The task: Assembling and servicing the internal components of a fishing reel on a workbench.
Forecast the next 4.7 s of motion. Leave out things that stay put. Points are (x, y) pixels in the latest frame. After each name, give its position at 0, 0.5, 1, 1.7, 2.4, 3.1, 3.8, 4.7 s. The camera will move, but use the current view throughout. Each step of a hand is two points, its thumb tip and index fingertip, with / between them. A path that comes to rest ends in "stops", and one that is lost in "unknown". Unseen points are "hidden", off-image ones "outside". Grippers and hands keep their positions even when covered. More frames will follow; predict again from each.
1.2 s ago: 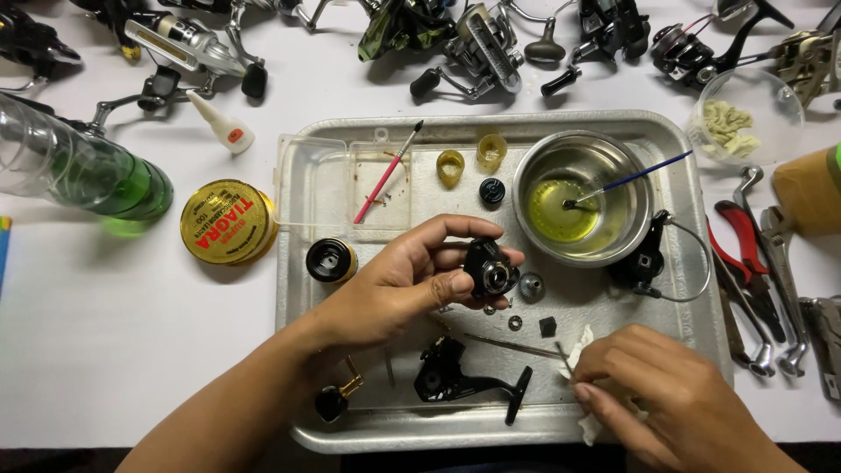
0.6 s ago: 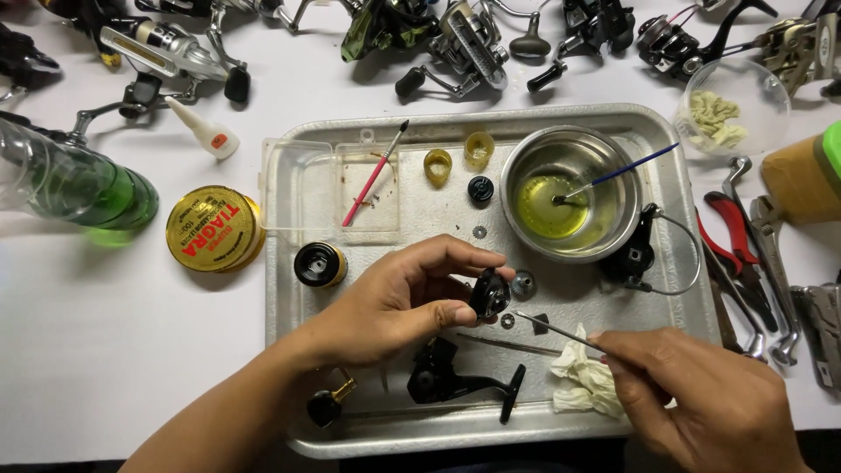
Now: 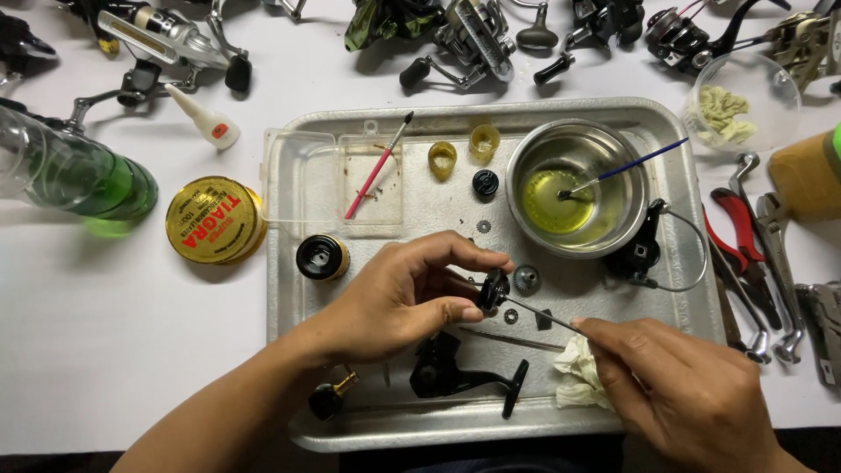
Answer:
black fishing reel housing part: (493, 292) (490, 285) (490, 281) (491, 282) (488, 272) (504, 299) (509, 313) (497, 302)
thin metal screwdriver: (557, 322) (552, 315) (566, 321) (555, 314) (572, 318) (568, 329) (566, 328) (574, 350)
left hand: (477, 311)/(503, 267) (475, 304)/(498, 263) (474, 294)/(500, 253) (475, 299)/(496, 256) (470, 288)/(490, 243) (487, 315)/(510, 280) (489, 325)/(519, 292) (495, 329)/(519, 282)
right hand: (598, 350)/(578, 328) (588, 346)/(570, 321) (610, 346)/(593, 327) (593, 350)/(575, 314) (620, 341)/(602, 319) (620, 360)/(593, 333) (622, 341)/(590, 320) (611, 364)/(605, 346)

